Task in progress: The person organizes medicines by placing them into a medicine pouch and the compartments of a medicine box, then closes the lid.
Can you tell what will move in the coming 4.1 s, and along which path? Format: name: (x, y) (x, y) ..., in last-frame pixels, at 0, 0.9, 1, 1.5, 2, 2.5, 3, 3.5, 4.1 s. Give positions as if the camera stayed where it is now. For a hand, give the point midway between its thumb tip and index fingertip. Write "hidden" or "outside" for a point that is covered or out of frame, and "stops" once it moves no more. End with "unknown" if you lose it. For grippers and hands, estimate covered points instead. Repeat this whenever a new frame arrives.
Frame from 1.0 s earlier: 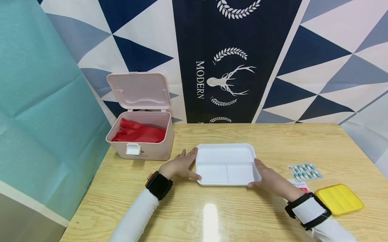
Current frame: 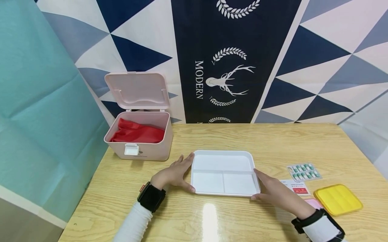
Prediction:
red and white medicine packet: (293, 188) (293, 188) (293, 188) (287, 187) (286, 186) (285, 189) (285, 188) (265, 177) (220, 176)
right hand: (259, 183) (290, 189) (290, 189) (289, 187) (288, 188) (286, 190) (286, 182) (270, 172) (222, 170)

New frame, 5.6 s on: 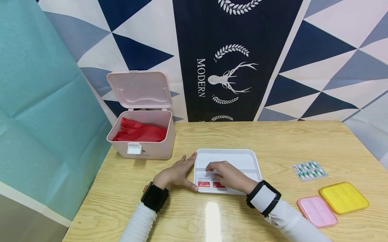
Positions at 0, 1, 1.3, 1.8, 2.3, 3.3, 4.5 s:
blister pack of green and white capsules: (310, 171) (310, 171) (310, 171) (307, 171) (307, 172) (291, 167) (241, 180)
right hand: (215, 174) (274, 165) (295, 168) (311, 173) (309, 173) (292, 168) (240, 180)

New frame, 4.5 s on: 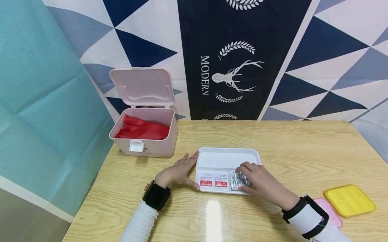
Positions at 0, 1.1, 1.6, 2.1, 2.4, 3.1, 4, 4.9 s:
pink pill case: (324, 213) (324, 213) (324, 213) (324, 213) (324, 213) (317, 212) (275, 176) (231, 160)
right hand: (243, 180) (244, 182) (254, 179) (290, 193) (303, 207) (314, 214) (274, 177) (231, 161)

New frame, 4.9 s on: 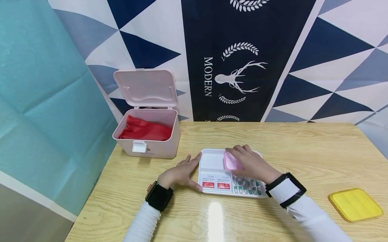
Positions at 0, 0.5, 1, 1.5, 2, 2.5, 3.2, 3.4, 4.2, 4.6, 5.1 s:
pink pill case: (234, 161) (225, 159) (222, 160) stops
yellow pill case: (355, 204) (355, 204) (355, 204) (355, 204) (355, 204) (355, 204) (352, 205) (353, 205) (340, 197) (322, 186) (291, 168)
right hand: (234, 162) (224, 163) (225, 165) (245, 162) (287, 171) (325, 188) (346, 203) (348, 203) (332, 193) (319, 186) (288, 169)

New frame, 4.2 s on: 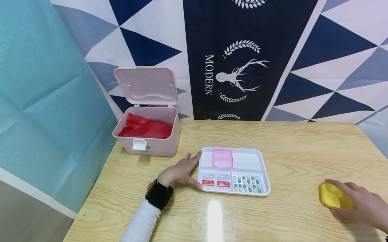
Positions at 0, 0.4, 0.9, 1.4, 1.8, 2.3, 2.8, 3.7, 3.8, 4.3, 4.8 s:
yellow pill case: (340, 196) (322, 185) (292, 168) (261, 158) (248, 157) (247, 157) (248, 158) (247, 159) stops
right hand: (332, 192) (319, 185) (288, 169) (257, 160) (245, 160) (243, 160) (244, 162) (239, 163) (239, 163) (240, 161) (244, 158)

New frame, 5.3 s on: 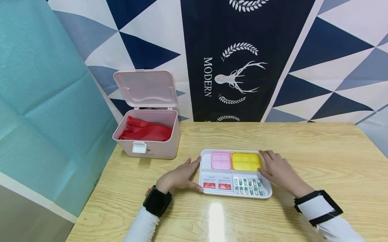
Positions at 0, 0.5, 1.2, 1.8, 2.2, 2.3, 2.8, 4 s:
white compartment tray: (233, 173) (234, 174) (232, 170) (219, 149) (195, 131) (188, 130) (153, 124) (146, 124)
left hand: (209, 172) (207, 177) (204, 173) (188, 151) (165, 130) (157, 127) (124, 120) (121, 122)
right hand: (265, 161) (271, 169) (271, 165) (261, 145) (236, 129) (227, 128) (187, 129) (173, 131)

